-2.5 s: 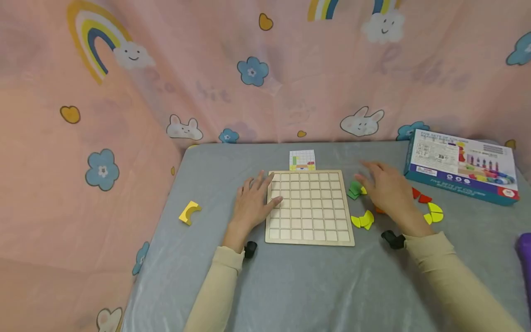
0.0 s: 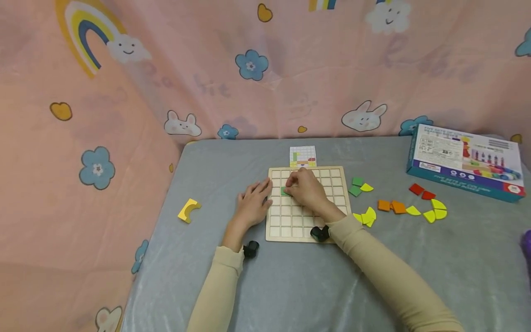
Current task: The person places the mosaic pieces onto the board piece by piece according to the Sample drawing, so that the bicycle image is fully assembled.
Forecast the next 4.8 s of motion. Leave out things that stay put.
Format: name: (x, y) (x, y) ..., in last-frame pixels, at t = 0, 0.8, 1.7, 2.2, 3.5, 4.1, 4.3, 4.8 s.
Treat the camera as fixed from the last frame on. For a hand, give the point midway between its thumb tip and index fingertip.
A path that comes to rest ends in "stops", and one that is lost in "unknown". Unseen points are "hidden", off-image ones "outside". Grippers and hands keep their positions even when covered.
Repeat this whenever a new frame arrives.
green square mosaic piece: (358, 182) (358, 182) (356, 181) (336, 180) (285, 200) stops
right hand: (293, 189) (359, 174) (364, 179) (343, 177) (292, 197) (292, 198) (292, 198) (312, 196)

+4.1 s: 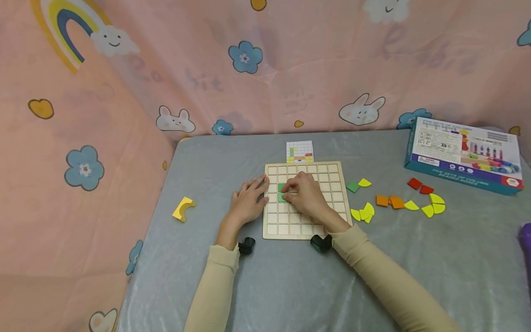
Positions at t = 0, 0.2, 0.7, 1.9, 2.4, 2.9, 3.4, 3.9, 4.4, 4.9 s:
green square mosaic piece: (353, 186) (353, 186) (353, 186) (352, 186) (353, 186) (351, 185) (345, 184) (319, 196) (287, 205) (282, 207)
right hand: (289, 195) (289, 195) (309, 192) (360, 186) (360, 185) (358, 184) (352, 182) (325, 193) (295, 202) (289, 205)

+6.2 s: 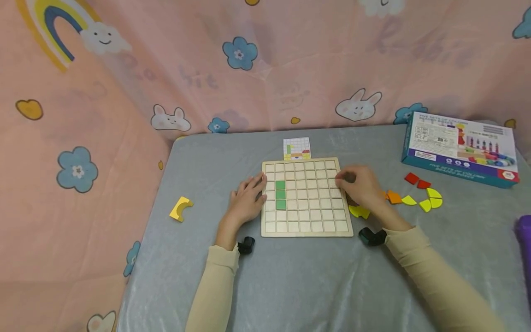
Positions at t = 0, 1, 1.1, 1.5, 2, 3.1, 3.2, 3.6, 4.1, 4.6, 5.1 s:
yellow quarter-circle mosaic piece: hidden (365, 180) (364, 180) (364, 180) (365, 182) (314, 182) (310, 182) (301, 182) (294, 183) (290, 185) (289, 185)
right hand: (342, 180) (369, 179) (369, 179) (368, 179) (367, 182) (322, 178) (317, 178) (307, 178) (301, 180) (297, 182) (298, 184)

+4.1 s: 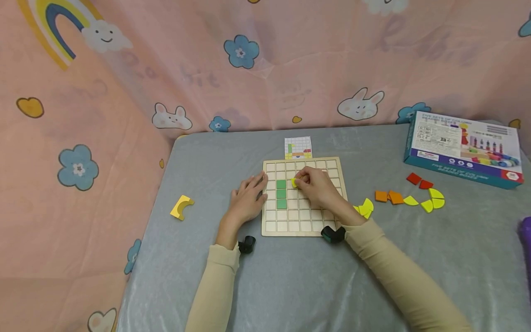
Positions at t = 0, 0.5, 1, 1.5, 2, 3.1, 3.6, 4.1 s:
yellow quarter-circle mosaic piece: (363, 210) (363, 210) (363, 210) (363, 210) hidden (365, 209) (366, 204) (334, 193)
right hand: (302, 180) (298, 182) (299, 183) (307, 186) (338, 192) (365, 208) (365, 205) (333, 193)

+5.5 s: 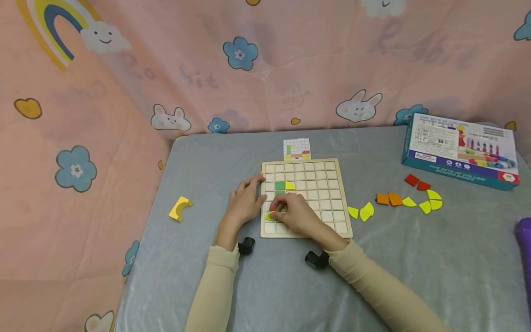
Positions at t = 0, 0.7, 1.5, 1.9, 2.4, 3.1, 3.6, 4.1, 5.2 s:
yellow quarter-circle mosaic piece: (353, 213) (353, 213) (353, 213) (353, 211) (342, 198) (310, 207) (285, 214) (280, 217) (280, 217)
right hand: (277, 214) (280, 214) (353, 207) (358, 213) (343, 200) (310, 209) (291, 214) (286, 214) (355, 209)

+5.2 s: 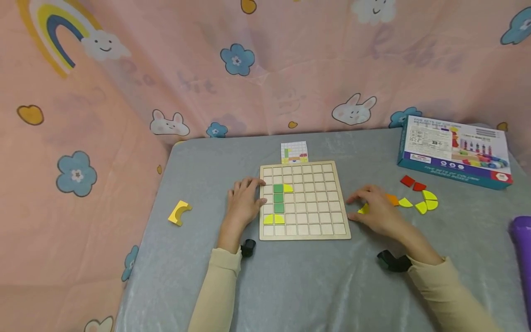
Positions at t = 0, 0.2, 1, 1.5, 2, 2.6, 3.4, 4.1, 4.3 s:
yellow quarter-circle mosaic piece: (365, 209) (365, 209) (369, 212) (365, 213) (351, 206) (297, 220) (268, 228) stops
right hand: (352, 210) (361, 213) (370, 215) (369, 215) (352, 207) (302, 221) (275, 229) (288, 218) (309, 209)

